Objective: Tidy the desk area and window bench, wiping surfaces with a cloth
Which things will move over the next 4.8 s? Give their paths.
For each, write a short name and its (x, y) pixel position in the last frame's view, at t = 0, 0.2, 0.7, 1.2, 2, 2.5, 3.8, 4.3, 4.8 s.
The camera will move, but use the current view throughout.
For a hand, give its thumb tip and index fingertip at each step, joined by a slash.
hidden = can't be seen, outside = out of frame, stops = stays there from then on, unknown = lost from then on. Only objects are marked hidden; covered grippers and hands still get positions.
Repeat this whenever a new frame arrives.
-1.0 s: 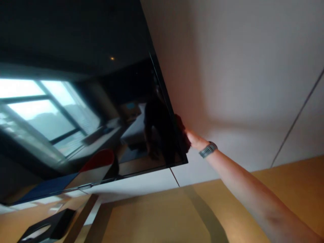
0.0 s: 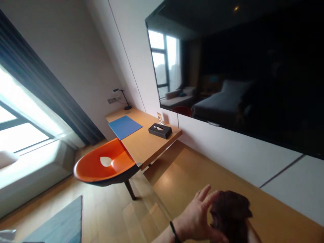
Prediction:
dark maroon cloth: (188, 193) (165, 198) (126, 146) (134, 137) stops
left hand: outside/(215, 192) (161, 206)/(165, 184) (125, 142)/(123, 136) (154, 129)/(157, 128) (158, 125)/(158, 126) (151, 132)/(152, 134) (152, 128)/(151, 129) (152, 132)/(155, 131) (155, 133)/(157, 134)

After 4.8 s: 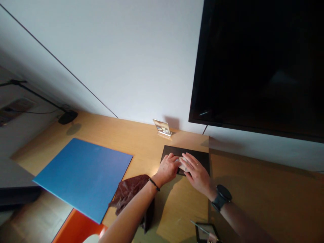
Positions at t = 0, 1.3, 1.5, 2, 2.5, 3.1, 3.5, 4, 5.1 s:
black tissue box: (186, 161) (186, 161) (186, 161) (186, 161) (186, 161) (186, 162) (192, 140) (194, 141) (194, 141)
white tissue: (182, 163) (186, 162) (184, 162) (185, 161) (184, 160) (192, 138) stops
left hand: (177, 166)/(181, 167) (174, 162)/(177, 165) (173, 161)/(176, 164) (173, 160)/(177, 163) (172, 160)/(178, 161) (164, 160)/(163, 156) (174, 136)/(173, 133) (143, 203)/(135, 189) (143, 203)/(137, 190)
right hand: (187, 170)/(181, 161) (199, 166)/(193, 157) (199, 165)/(192, 161) (198, 166)/(191, 159) (198, 164)/(193, 158) (209, 168)/(212, 161) (209, 142)/(211, 140) (214, 162)/(215, 159) (214, 189)/(214, 176)

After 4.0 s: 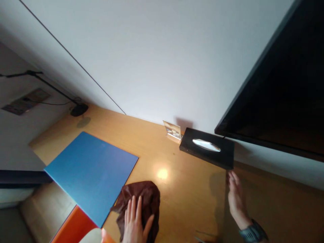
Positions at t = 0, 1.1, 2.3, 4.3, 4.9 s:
dark maroon cloth: (140, 206) (130, 233) hidden hidden (138, 132)
right hand: (232, 178)/(232, 172) (231, 212)/(229, 193) outside (117, 205)/(123, 197) (168, 141)/(182, 138)

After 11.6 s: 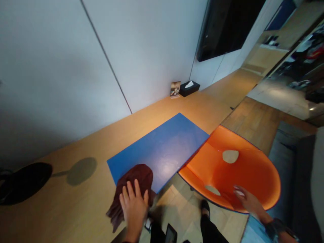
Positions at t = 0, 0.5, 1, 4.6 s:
dark maroon cloth: (132, 192) (195, 139) (195, 194) (200, 169)
orange chair: (230, 170) (227, 175) (225, 180) (217, 219)
left hand: (142, 191)/(134, 182) (203, 142)/(199, 134) (204, 200)/(201, 199) (196, 159)/(193, 159)

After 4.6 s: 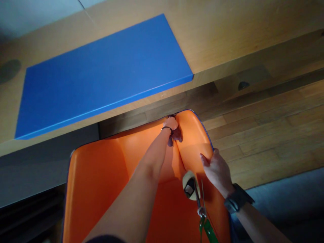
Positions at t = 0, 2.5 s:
orange chair: (144, 186) (149, 197)

